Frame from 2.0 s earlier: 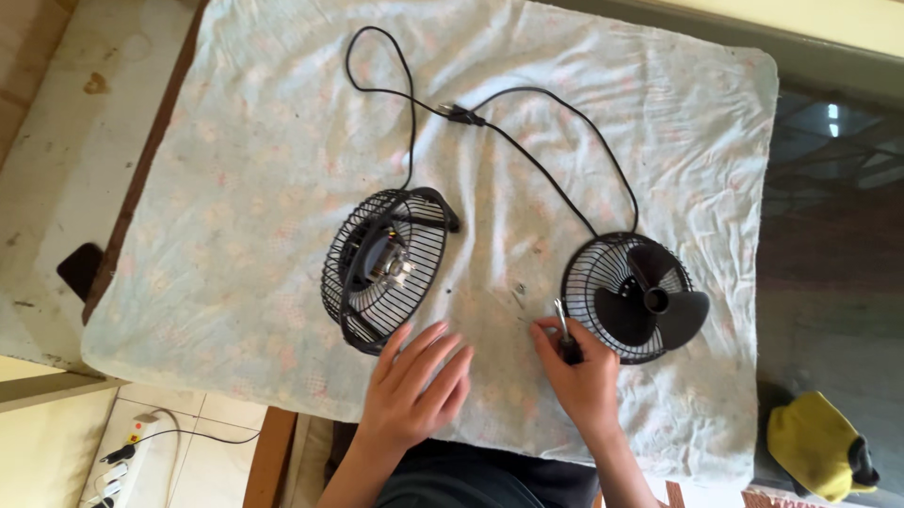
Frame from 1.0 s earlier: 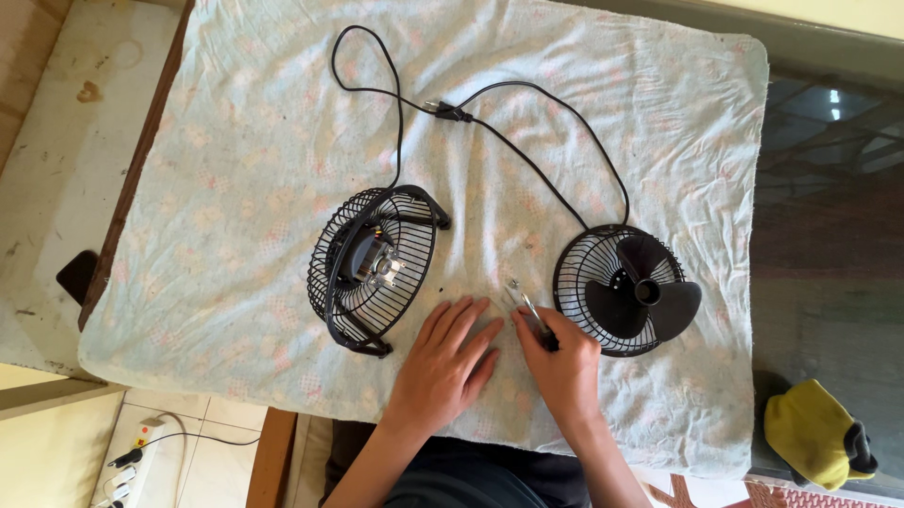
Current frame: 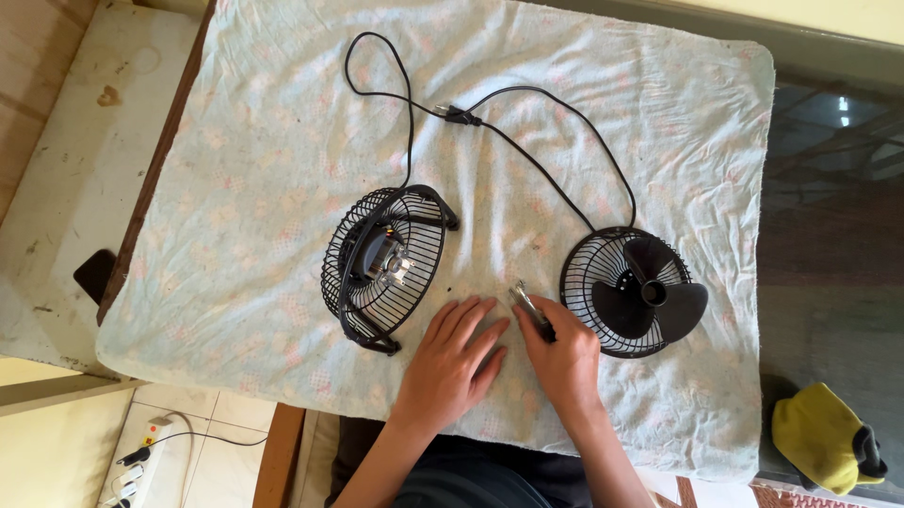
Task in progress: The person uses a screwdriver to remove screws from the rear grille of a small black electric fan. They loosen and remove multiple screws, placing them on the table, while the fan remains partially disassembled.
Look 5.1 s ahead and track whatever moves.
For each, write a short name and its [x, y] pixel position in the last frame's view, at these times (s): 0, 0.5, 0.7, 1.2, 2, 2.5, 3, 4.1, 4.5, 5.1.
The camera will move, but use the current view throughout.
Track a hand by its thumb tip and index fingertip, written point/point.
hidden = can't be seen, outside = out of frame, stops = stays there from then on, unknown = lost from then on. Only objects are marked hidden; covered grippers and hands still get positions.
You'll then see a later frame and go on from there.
black-handled screwdriver: [537, 316] [537, 316] [538, 314] [517, 320] [417, 277] [421, 279] [435, 275] [425, 281] [416, 278] [446, 266]
left hand: [502, 353]/[503, 322] [501, 354]/[501, 326] [490, 359]/[488, 340] [397, 375]/[388, 367] [373, 341]/[335, 310] [371, 341]/[333, 312] [370, 340]/[332, 312] [370, 337]/[333, 309] stops
right hand: [519, 313]/[531, 298] [518, 312]/[532, 297] [520, 317]/[536, 295] [483, 314]/[494, 293] [377, 286]/[405, 242] [382, 286]/[405, 243] [405, 288]/[414, 242] [409, 289]/[397, 252] [407, 283]/[389, 251] [431, 261]/[424, 233]

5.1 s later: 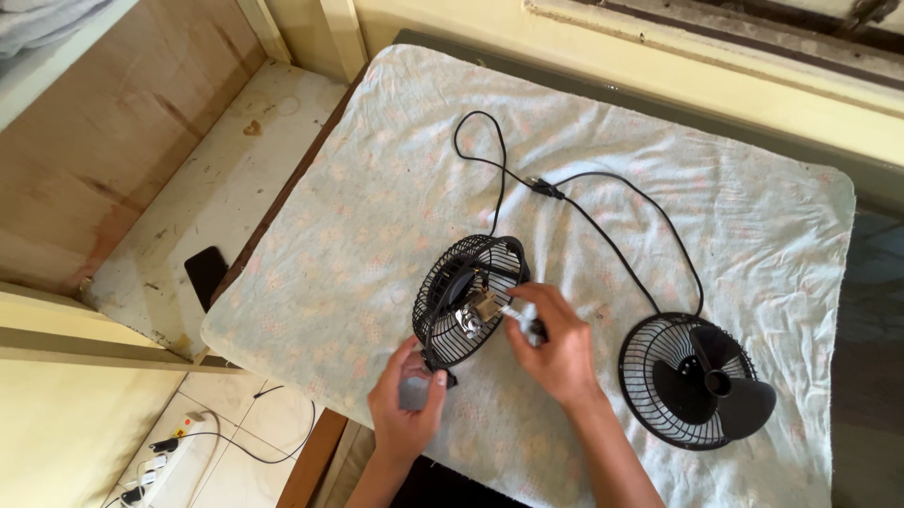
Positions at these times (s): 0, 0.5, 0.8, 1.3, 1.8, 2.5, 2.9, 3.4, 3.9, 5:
black fan rear grille with motor, stand and cord: [469, 301] [465, 305] [466, 304] [461, 305] [453, 292] [449, 283] [446, 285] [457, 294] stops
black-handled screwdriver: [525, 322] [531, 316] [529, 314] [540, 318] [540, 318] [531, 298] [534, 296] [572, 306] [535, 388] [529, 399]
left hand: [441, 370]/[415, 334] [432, 317]/[436, 242] [446, 304]/[471, 226] [458, 305]/[465, 230] [470, 283]/[436, 224] [472, 275]/[408, 234] [464, 277]/[403, 243] [427, 307]/[408, 255] [467, 343]/[420, 294] [470, 314]/[415, 246]
right hand: [512, 315]/[512, 288] [510, 315]/[507, 301] [508, 318]/[505, 297] [514, 317]/[504, 299] [517, 304]/[500, 275] [508, 288]/[497, 255] [515, 282]/[508, 254] [560, 321]/[556, 291] [537, 409]/[533, 367] [537, 415]/[528, 379]

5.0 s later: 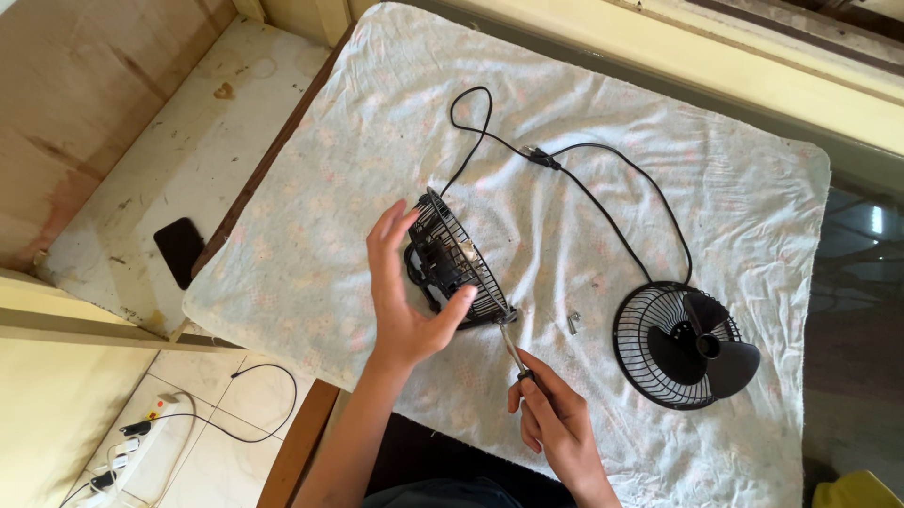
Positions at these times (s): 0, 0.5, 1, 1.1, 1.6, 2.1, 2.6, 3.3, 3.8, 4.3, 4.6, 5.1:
black fan rear grille with motor, stand and cord: [456, 261] [459, 264] [460, 265] [458, 265] [458, 270] [465, 260] [465, 253] [468, 256] [470, 249] [482, 261] [486, 268] [480, 263]
black-handled screwdriver: [523, 371] [521, 371] [528, 337] [524, 333] [531, 317] [543, 288] [534, 231] [535, 238] [533, 233] [534, 233] [535, 230] [562, 324]
left hand: [472, 282]/[415, 212] [479, 277]/[448, 200] [430, 241]/[451, 186] [434, 240]/[449, 192] [437, 240]/[429, 205] [452, 234]/[422, 209] [440, 234]/[408, 232] [422, 229]/[400, 243] [415, 216]/[391, 247] [437, 266]/[413, 292] [438, 278]/[419, 304] [464, 288]/[463, 258]
right hand: [531, 386]/[520, 352] [531, 386]/[516, 352] [508, 343]/[517, 312] [503, 339]/[511, 311] [509, 323]/[513, 310] [528, 294]/[527, 277] [529, 246]/[517, 221] [545, 237]/[522, 228] [542, 233]/[513, 238] [540, 204]/[505, 211] [540, 212]/[513, 211] [566, 339]/[556, 306]

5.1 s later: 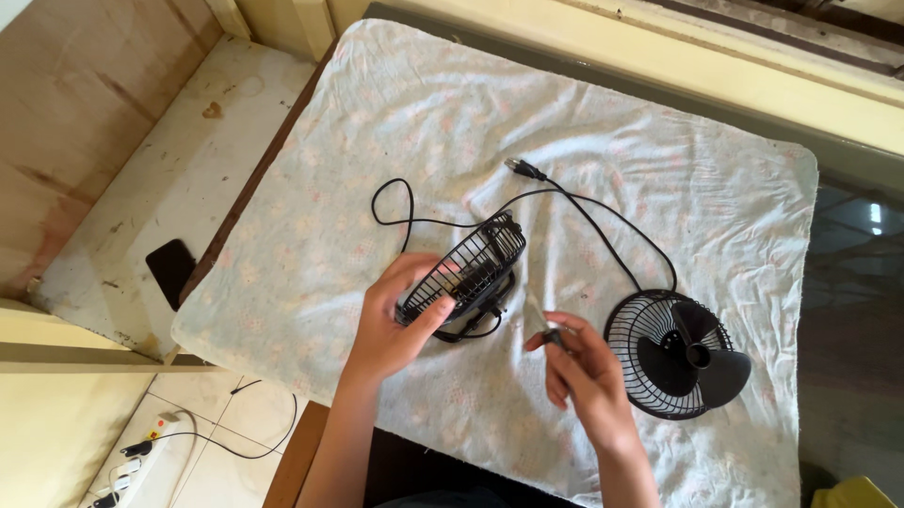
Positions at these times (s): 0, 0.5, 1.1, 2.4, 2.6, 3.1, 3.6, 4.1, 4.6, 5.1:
black-handled screwdriver: [551, 334] [528, 333] [526, 333] [536, 333] stops
left hand: [449, 303]/[449, 272] [478, 297]/[480, 273] stops
right hand: [555, 349]/[545, 316] [534, 348]/[522, 316] [540, 339]/[516, 318] [524, 354]/[532, 312] [542, 357]/[529, 316] [548, 330]/[518, 322] [531, 338]/[535, 307] [573, 323]/[532, 316] [537, 339]/[526, 318] [530, 351]/[537, 310]

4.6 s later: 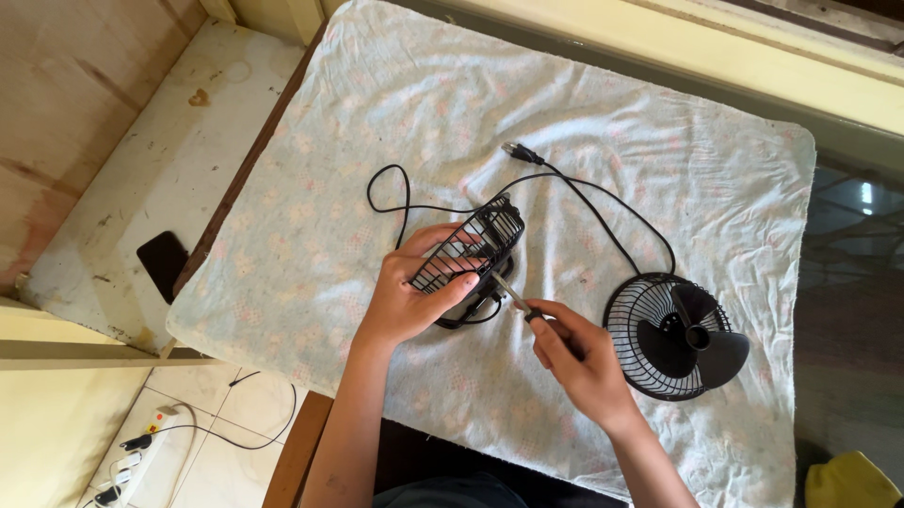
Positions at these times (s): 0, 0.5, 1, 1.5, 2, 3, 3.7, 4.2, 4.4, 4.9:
right hand: [533, 325]/[521, 304] [526, 336]/[532, 296] [564, 299]/[504, 316] [538, 318]/[506, 309] [521, 332]/[522, 299] [553, 318]/[521, 307] [550, 319]/[518, 310] [538, 327]/[519, 302] [531, 329]/[525, 298] [519, 351]/[527, 306]

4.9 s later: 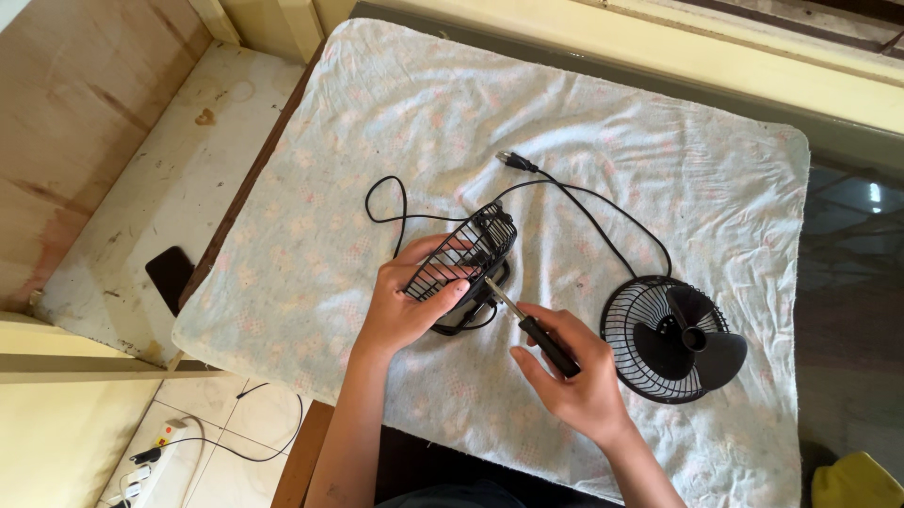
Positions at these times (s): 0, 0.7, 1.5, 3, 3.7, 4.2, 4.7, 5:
right hand: [517, 354]/[524, 309] [532, 320]/[512, 305] [518, 331]/[519, 302] [525, 329]/[528, 304] [555, 315]/[519, 315] [525, 335]/[519, 307] [524, 333]/[521, 300] [566, 323]/[522, 307]

